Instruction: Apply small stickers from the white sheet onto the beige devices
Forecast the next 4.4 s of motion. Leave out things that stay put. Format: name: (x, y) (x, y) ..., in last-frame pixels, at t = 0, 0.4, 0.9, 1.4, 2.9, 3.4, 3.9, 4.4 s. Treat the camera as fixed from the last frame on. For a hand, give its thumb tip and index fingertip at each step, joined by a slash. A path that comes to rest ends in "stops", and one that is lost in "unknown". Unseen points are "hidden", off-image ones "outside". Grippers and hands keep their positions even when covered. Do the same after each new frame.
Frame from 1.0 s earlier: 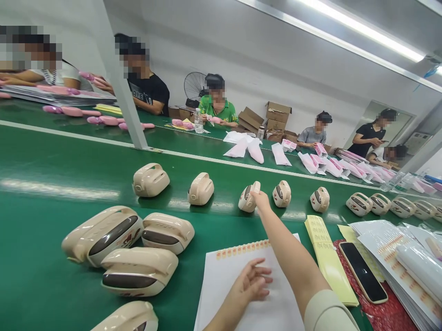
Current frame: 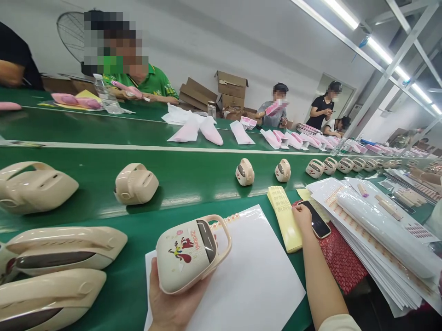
beige device with handle: (190, 255) (198, 253) (213, 254) (214, 253) (194, 247) (184, 246) (185, 246) (178, 248)
left hand: (155, 255)/(181, 236) (173, 255)/(174, 235) (196, 252)/(195, 233) (206, 250)/(199, 234) (167, 247)/(186, 227) (160, 250)/(181, 224) (165, 249)/(186, 224) (157, 254)/(180, 229)
right hand: (294, 208)/(293, 211) (293, 207)/(293, 212) (289, 204)/(290, 210) (226, 245)/(233, 249) (241, 216)/(235, 212) (210, 234)/(215, 236) (205, 235)/(209, 240) (205, 246)/(204, 229)

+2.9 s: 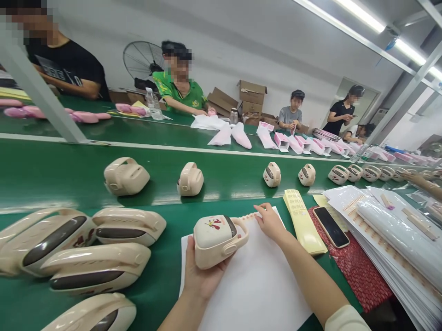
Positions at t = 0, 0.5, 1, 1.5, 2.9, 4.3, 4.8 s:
beige device with handle: (218, 240) (213, 236) (215, 236) (210, 237) (243, 249) stops
left hand: (197, 237)/(211, 221) (192, 238)/(207, 218) (195, 238)/(211, 218) (189, 241)/(208, 221) (245, 269)/(238, 233) stops
right hand: (258, 217)/(252, 212) (233, 229)/(237, 232) (229, 230)/(231, 235) (228, 239)/(228, 224) (240, 240)/(243, 243) (246, 240)/(247, 246) (252, 241)/(238, 247)

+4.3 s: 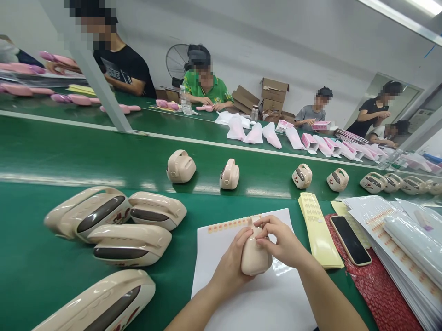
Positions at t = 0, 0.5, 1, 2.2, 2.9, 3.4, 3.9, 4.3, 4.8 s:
beige device with handle: (256, 249) (255, 250) (256, 252) (259, 248) (270, 170) (278, 173) stops
beige device with handle: (229, 175) (229, 175) (229, 175) (229, 175) (229, 175) (244, 175) (231, 245) (243, 249) (248, 251)
left hand: (255, 267)/(252, 231) (255, 268)/(252, 231) (255, 270)/(253, 233) (248, 259)/(241, 226) (260, 271)/(266, 258) (261, 258)/(262, 250) (207, 248)/(225, 225) (219, 230)/(234, 224) (238, 239)/(238, 229)
right hand: (258, 240)/(258, 247) (263, 241)/(249, 245) (257, 250)/(250, 222) (266, 224)/(271, 224) (270, 164)/(275, 164) (248, 174)/(248, 174) (253, 229)/(252, 237) (320, 221)/(317, 221) (319, 218)/(317, 222)

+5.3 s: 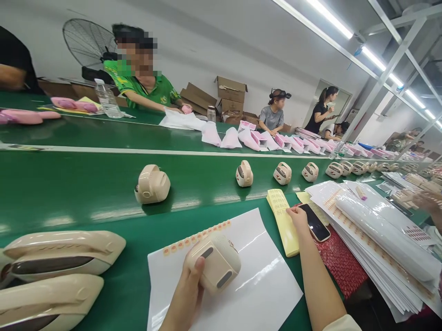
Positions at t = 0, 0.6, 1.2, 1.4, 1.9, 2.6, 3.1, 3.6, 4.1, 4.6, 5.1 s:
beige device with handle: (215, 262) (216, 260) (214, 261) (208, 258) (183, 257) (175, 250) (176, 251) (177, 251) (180, 252) (179, 248) (224, 255)
left hand: (207, 254)/(204, 241) (206, 255)/(202, 239) (207, 251)/(201, 239) (188, 250)/(199, 238) (147, 258)/(178, 232) (147, 255)/(174, 227) (148, 255)/(175, 228) (150, 258)/(173, 228) (155, 261)/(178, 228) (148, 258)/(168, 230) (229, 276)/(218, 238)
right hand: (287, 208)/(288, 213) (223, 257)/(230, 257) (232, 254)/(236, 256) (276, 208)/(277, 211) (256, 215)/(252, 210) (197, 234)/(205, 239) (194, 238)/(204, 242) (193, 242)/(203, 244) (191, 248)/(206, 221) (227, 221)/(224, 220) (225, 232)/(231, 233)

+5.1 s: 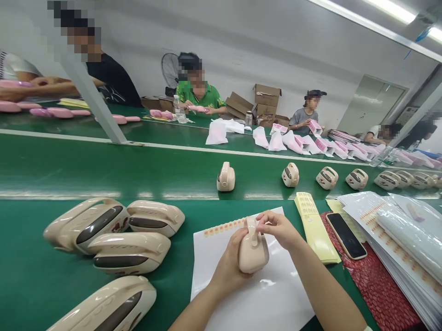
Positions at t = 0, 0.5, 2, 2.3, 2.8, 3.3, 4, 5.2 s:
beige device with handle: (253, 246) (253, 248) (268, 189) (268, 175) (274, 175) stops
beige device with handle: (226, 177) (226, 177) (226, 177) (226, 177) (226, 175) (238, 238) (242, 246) (238, 245)
left hand: (255, 267)/(248, 230) (252, 270)/(249, 233) (264, 268)/(265, 250) (263, 270)/(268, 257) (256, 252)/(258, 240) (210, 248)/(226, 231) (220, 236)/(234, 228) (235, 236)/(230, 226)
right hand: (255, 226)/(260, 228) (250, 240)/(255, 242) (276, 183)/(282, 186) (270, 173)/(273, 170) (237, 177)/(240, 177) (248, 230)/(245, 237) (310, 217)/(310, 221) (249, 245)/(256, 246)

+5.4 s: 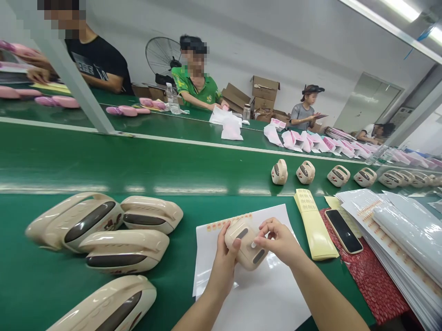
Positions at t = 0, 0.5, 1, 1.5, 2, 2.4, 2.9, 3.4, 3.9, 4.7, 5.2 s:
beige device with handle: (247, 243) (235, 242) (207, 230) (207, 227) (210, 229) (211, 229) (212, 230) (211, 231) (225, 228) (241, 235) (239, 235)
left hand: (236, 232)/(229, 222) (215, 226)/(223, 219) (174, 235)/(197, 210) (182, 235)/(198, 213) (187, 233)/(200, 214) (191, 233)/(202, 214) (191, 234)/(204, 217) (188, 238)/(210, 217) (231, 245)/(213, 213) (243, 255)/(234, 219) (243, 251)/(232, 218)
right hand: (253, 240)/(258, 241) (313, 199)/(314, 205) (284, 206)/(281, 200) (242, 212)/(246, 216) (225, 221)/(229, 224) (227, 221)/(231, 225) (225, 223)/(230, 228) (246, 215)/(244, 210) (255, 206)/(258, 209) (237, 224)/(245, 228) (245, 226)/(237, 232)

